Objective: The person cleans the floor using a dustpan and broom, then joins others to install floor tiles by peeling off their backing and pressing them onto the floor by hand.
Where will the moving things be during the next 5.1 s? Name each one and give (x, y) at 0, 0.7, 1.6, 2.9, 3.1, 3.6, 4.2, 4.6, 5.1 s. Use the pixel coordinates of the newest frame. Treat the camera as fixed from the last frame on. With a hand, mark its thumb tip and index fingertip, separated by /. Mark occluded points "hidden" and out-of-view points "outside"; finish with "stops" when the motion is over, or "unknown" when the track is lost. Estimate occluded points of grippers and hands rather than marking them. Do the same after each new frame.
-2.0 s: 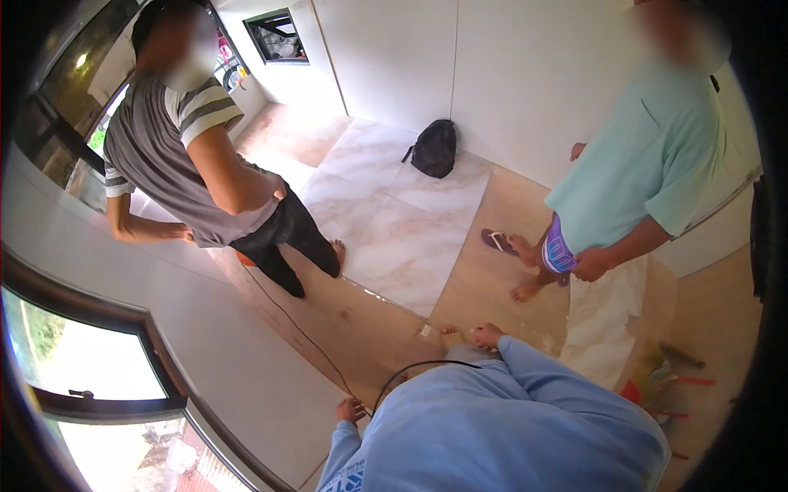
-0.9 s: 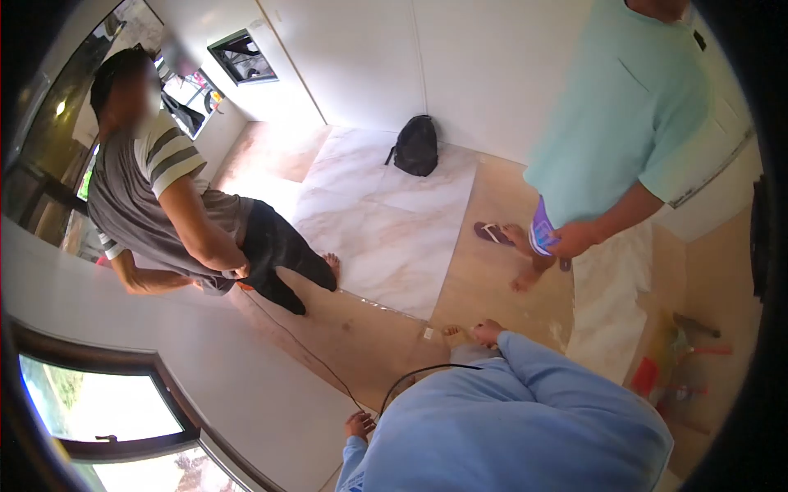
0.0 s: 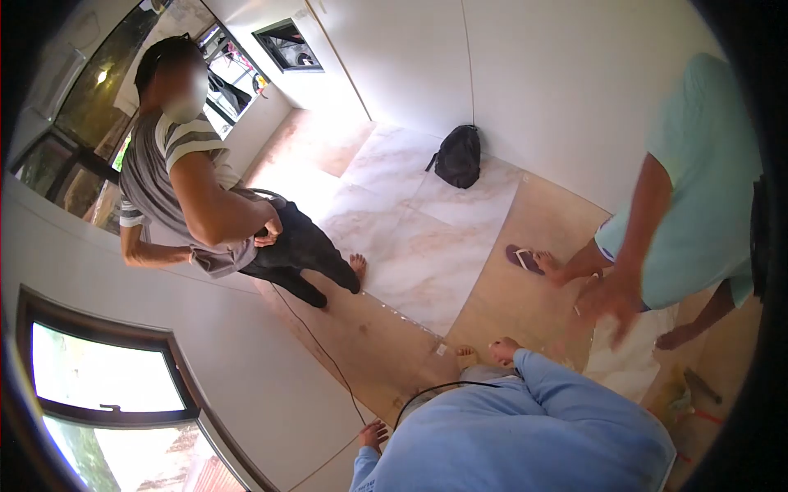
left hand: (377, 424)/(379, 420) (380, 388)/(383, 384) (449, 359)/(452, 354) (535, 383)/(531, 383) (530, 382)/(525, 383) (506, 378)/(500, 382) (458, 335)/(464, 337) (351, 304)/(342, 305) (444, 358)/(460, 368)
right hand: (489, 347)/(492, 354) (512, 371)/(512, 376) (548, 446)/(543, 448) (573, 442)/(565, 445) (572, 440)/(564, 444) (569, 434)/(562, 438) (570, 434)/(571, 433) (585, 413)/(583, 411) (582, 411)/(579, 416)

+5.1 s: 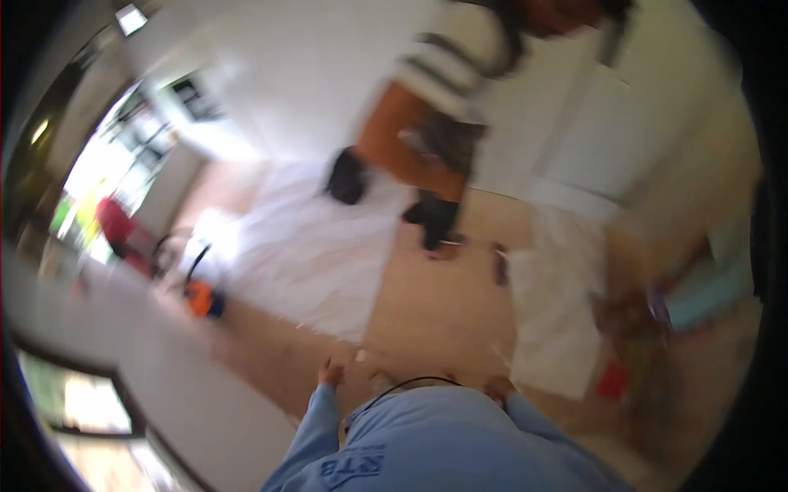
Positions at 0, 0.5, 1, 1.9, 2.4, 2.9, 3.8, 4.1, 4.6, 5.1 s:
red long-handled dustpan: (612, 381) (612, 381) (612, 381) (612, 381) (612, 381) (612, 381) (682, 393) (681, 391) (679, 387) (701, 404)
small red broom: (673, 419) (673, 419) (673, 419) (673, 419) (673, 419) (673, 419) (682, 411) (678, 412) (676, 438) (689, 418)
left hand: (326, 354)/(344, 361) (339, 359)/(341, 356) (349, 363)/(351, 359) (383, 355)/(385, 355) (499, 347)/(492, 350) (656, 386)/(654, 390) (686, 388)/(683, 382) (684, 388)/(680, 384) (683, 378)/(677, 381) (713, 386)/(708, 392)
right hand: (485, 380)/(484, 385) (482, 385)/(480, 390) (469, 401)/(470, 407) (519, 403)/(517, 405) (549, 439)/(543, 437) (623, 461)/(616, 461) (702, 408)/(699, 412) (700, 409)/(697, 413) unknown

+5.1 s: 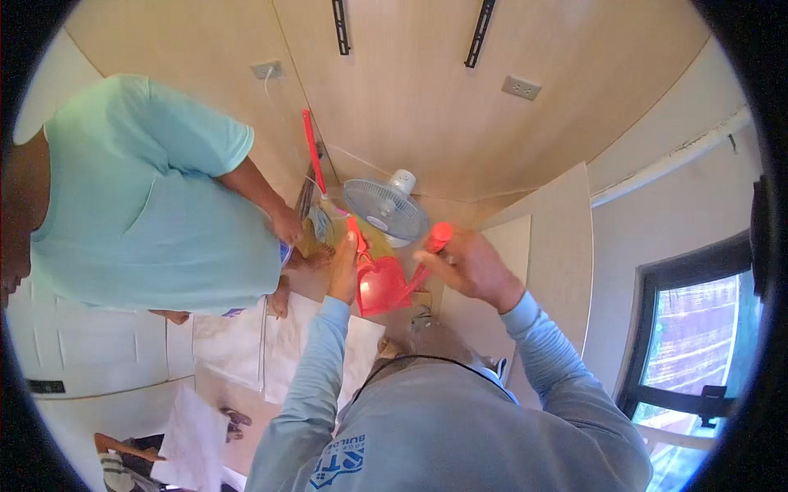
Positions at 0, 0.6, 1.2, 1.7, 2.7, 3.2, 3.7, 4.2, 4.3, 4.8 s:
red long-handled dustpan: (380, 283) (386, 297) (389, 299) (394, 296) (440, 249) (445, 211) (451, 217) (448, 218) (448, 219) (452, 223)
small red broom: (420, 273) (370, 251) (372, 238) (371, 231) (472, 200) (475, 169) (490, 175) (492, 189) stops
left hand: (347, 234)/(365, 235) (333, 240)/(356, 226) (369, 268)/(354, 233) (364, 256)/(352, 219) (322, 354)/(324, 352) (338, 372)/(341, 374) (353, 362)/(356, 365) (346, 357)/(350, 360) (344, 361)/(348, 361) (367, 387)/(369, 381)
right hand: (424, 257)/(432, 248) (330, 284)/(344, 259) (321, 269)/(335, 244) (307, 263)/(320, 233) (482, 170)/(493, 176) (486, 136)/(491, 138) (503, 134)/(510, 137) (511, 148)/(518, 153) (512, 142)/(519, 145) (496, 157)/(505, 161)

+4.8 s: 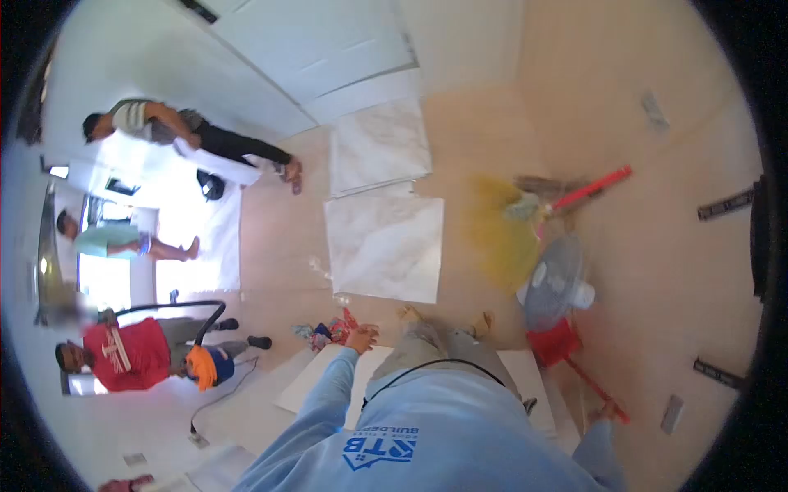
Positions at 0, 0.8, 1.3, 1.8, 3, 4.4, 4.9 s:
left hand: (371, 328)/(378, 327) (345, 336)/(349, 331) (327, 359)/(335, 359) (348, 366)/(351, 364) (266, 356)/(274, 357) (209, 321)/(213, 321) (174, 323)/(177, 321)
right hand: (616, 394)/(612, 400) (469, 335)/(470, 339) (453, 288)/(455, 286) (423, 260)/(429, 263) (303, 262)/(306, 258) (207, 250)/(214, 249) (175, 274)/(180, 275)

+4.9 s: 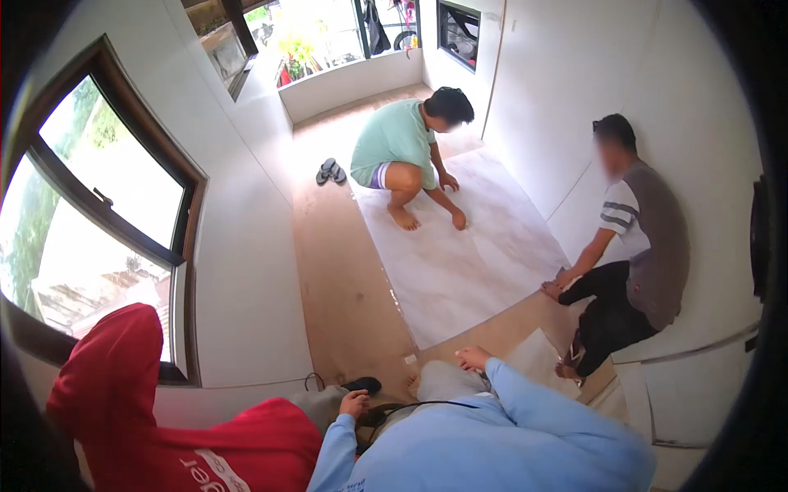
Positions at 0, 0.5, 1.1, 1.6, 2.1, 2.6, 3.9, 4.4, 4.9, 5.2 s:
left hand: (365, 396)/(367, 391) (318, 343)/(320, 342) (283, 262)/(285, 262) (267, 177)/(270, 180) (275, 132)/(277, 135) (274, 133)/(275, 135) (293, 88)/(293, 91) (336, 51)/(336, 54) (355, 58)/(357, 60) (376, 53)/(375, 55)
right hand: (456, 352)/(456, 357) (413, 304)/(418, 308) (351, 199)/(356, 207) (357, 209)/(360, 217) (333, 151)/(336, 153) (327, 104)/(329, 112) (332, 98)/(333, 102) (359, 81)/(360, 86) (357, 75)/(355, 80) (347, 78)/(346, 82)

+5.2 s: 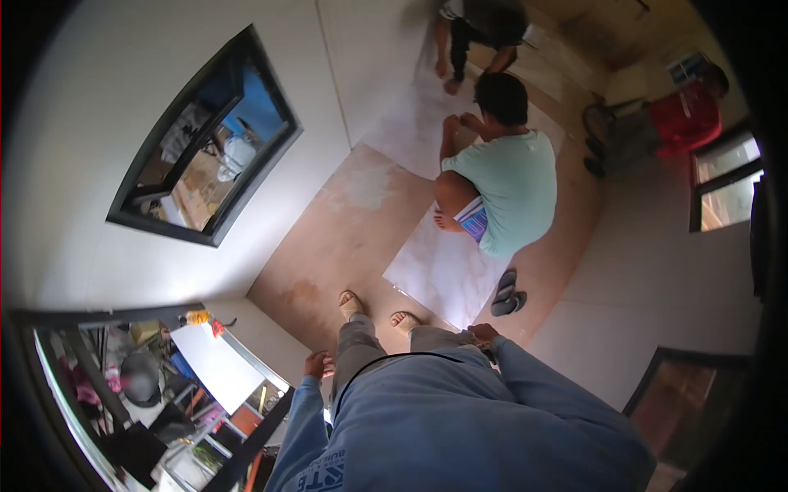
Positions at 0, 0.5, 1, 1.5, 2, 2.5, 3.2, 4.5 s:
left hand: (325, 352)/(327, 351) (303, 301)/(306, 301) (286, 285)/(290, 284) (276, 289)/(280, 290) (279, 246)/(281, 247) (299, 167)/(300, 173) (331, 136)/(332, 142) (390, 167)/(390, 171)
right hand: (465, 333)/(468, 332) (441, 343)/(444, 343) (417, 334)/(422, 334) (402, 310)/(404, 309) (400, 261)/(401, 263) (409, 226)/(414, 223) (406, 210)/(399, 220) (390, 191)/(388, 195)

